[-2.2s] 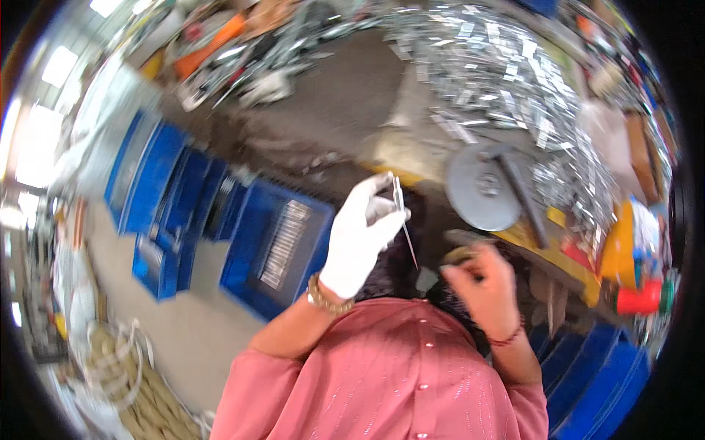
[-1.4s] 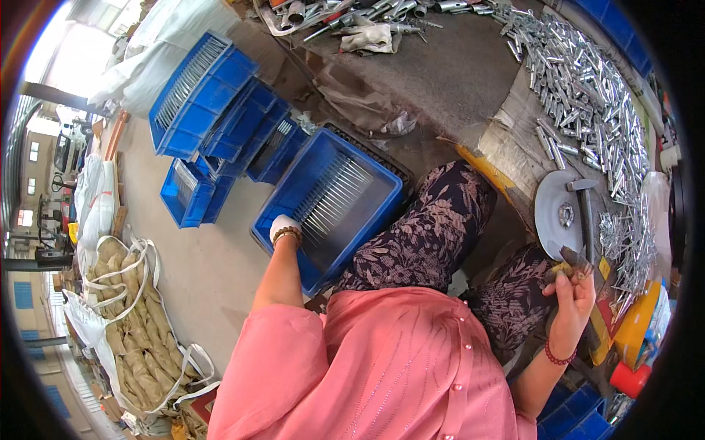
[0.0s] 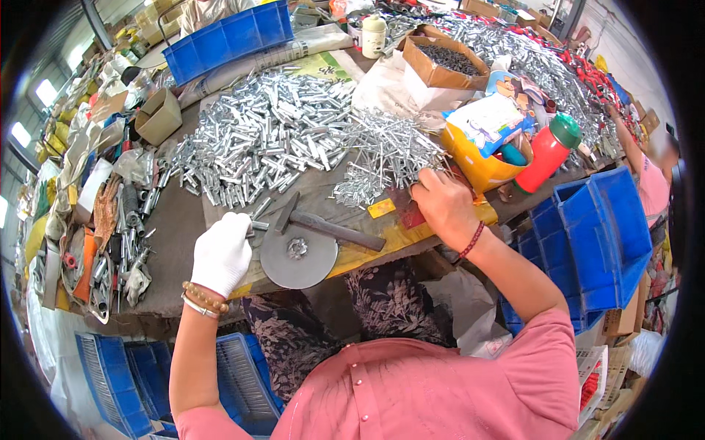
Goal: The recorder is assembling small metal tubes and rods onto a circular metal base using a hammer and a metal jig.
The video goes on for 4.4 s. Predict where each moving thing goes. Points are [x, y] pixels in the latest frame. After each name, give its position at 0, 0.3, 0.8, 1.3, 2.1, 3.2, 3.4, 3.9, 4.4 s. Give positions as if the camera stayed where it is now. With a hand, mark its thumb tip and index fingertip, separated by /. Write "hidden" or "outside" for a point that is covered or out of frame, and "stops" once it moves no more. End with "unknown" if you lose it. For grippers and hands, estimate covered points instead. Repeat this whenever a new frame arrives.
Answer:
short silver metal tube: [257, 225] [255, 256] [282, 268] stops
thin silver metal rod: hidden [416, 195] [310, 263] [309, 263] [319, 261] hidden hidden hidden hidden
left hand: [240, 238]/[245, 228] [261, 263]/[258, 249] [283, 275]/[280, 266] [281, 278]/[282, 266] [283, 278]/[282, 266] [288, 277]/[285, 268] stops
right hand: [423, 197]/[423, 198] [390, 220]/[395, 205] [338, 262]/[338, 261] [337, 260]/[337, 260] [378, 207]/[382, 200] [299, 265]/[289, 253] [300, 265]/[286, 251] [308, 263]/[293, 250] [308, 263]/[292, 249]

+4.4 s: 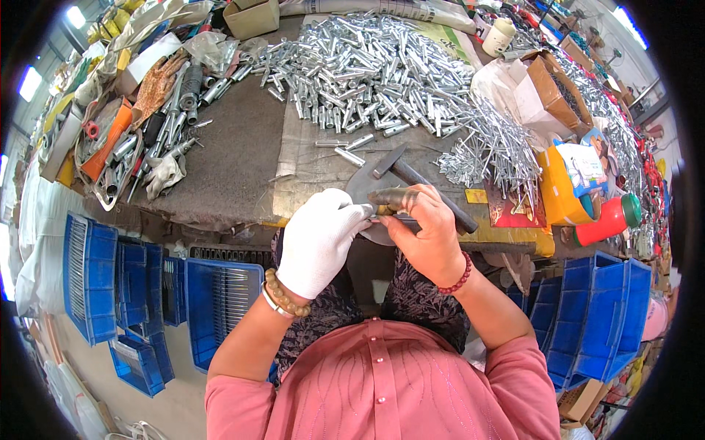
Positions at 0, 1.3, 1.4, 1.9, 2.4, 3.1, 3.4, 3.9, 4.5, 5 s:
hammer with dark handle: [422, 184] [422, 184] [422, 184] [422, 184] [422, 184] [422, 184] [422, 184] [428, 192] [453, 207] [430, 208]
thin silver metal rod: hidden [392, 221] [388, 220] [383, 221] [381, 219] [373, 218] [375, 217] [400, 221] [401, 212] [401, 224]
left hand: [363, 227]/[364, 214] [353, 224]/[358, 210] [352, 223]/[357, 209] [356, 223]/[360, 210] [356, 216]/[358, 213] [353, 216]/[355, 210] [343, 222]/[347, 211] [351, 226]/[352, 215] stops
right hand: [387, 220]/[382, 199] [419, 227]/[414, 215] [418, 232]/[410, 220] [417, 238]/[414, 234] [415, 235]/[412, 232] [406, 239]/[408, 237] [408, 239]/[412, 237] [445, 215]/[445, 202] [451, 236]/[446, 215] [446, 234]/[439, 208]

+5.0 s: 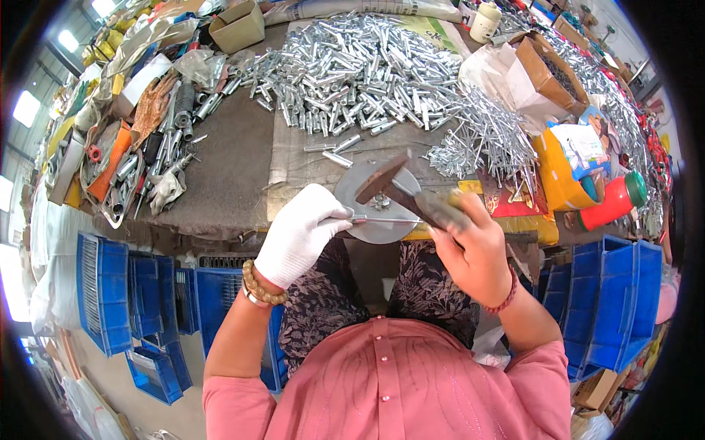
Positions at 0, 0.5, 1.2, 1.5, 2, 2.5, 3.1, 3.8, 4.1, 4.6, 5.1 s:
short silver metal tube: [354, 219] [354, 223] [357, 228] [338, 237] hidden hidden hidden hidden hidden hidden hidden
thin silver metal rod: [393, 221] [384, 236] [378, 263] [363, 271] hidden hidden hidden hidden hidden hidden hidden
short silver metal tube: [337, 159] [337, 159] [337, 159] [337, 159] [337, 159] [337, 159] [337, 159] [338, 164] [342, 180] [357, 218] [351, 201]
left hand: [344, 227]/[344, 218] [342, 228]/[346, 212] [346, 244]/[329, 213] [347, 255]/[324, 225] [231, 337]/[228, 337] [251, 363]/[246, 362] [231, 332]/[230, 335] [332, 170]/[331, 161] [332, 191]/[330, 183] [360, 230]/[355, 216] [350, 212]/[346, 196]
right hand: [437, 228]/[425, 203] [408, 250]/[413, 243] [392, 282]/[393, 275] [379, 292]/[378, 281] [389, 288]/[377, 271] [385, 302]/[378, 292] [379, 307]/[371, 294] [449, 238]/[457, 238] [469, 161]/[469, 162] [460, 180]/[460, 179] [411, 222]/[413, 221]

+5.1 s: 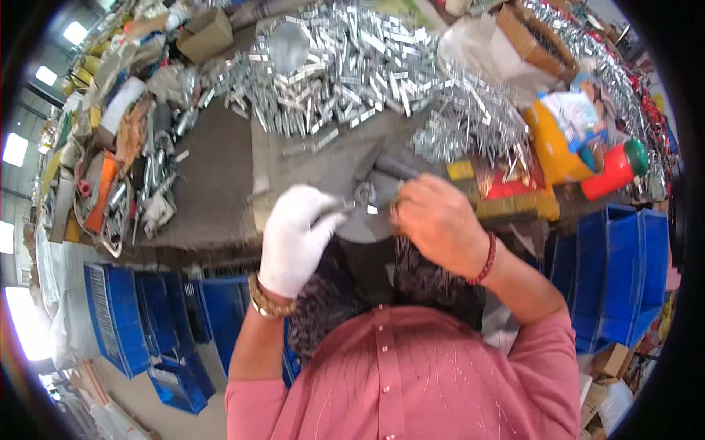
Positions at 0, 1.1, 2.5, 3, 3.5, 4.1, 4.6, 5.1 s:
hammer with dark handle: [403, 173] [403, 173] [403, 173] [403, 173] [403, 173] [414, 183] [408, 224] [404, 193]
short silver metal tube: [342, 207] [357, 226] hidden [354, 226] [353, 227] [356, 224] [348, 222] [354, 230]
thin silver metal rod: hidden [373, 224] hidden [384, 218] [389, 217] [393, 217] [399, 213] [382, 236]
left hand: [343, 217]/[337, 202] [348, 234]/[347, 224] unknown
right hand: [405, 221]/[407, 220] [391, 226]/[394, 224] [458, 178]/[468, 171] [394, 220]/[401, 205] [375, 224]/[375, 212] [427, 201]/[427, 191] [427, 241]/[417, 232] [408, 247]/[416, 243]

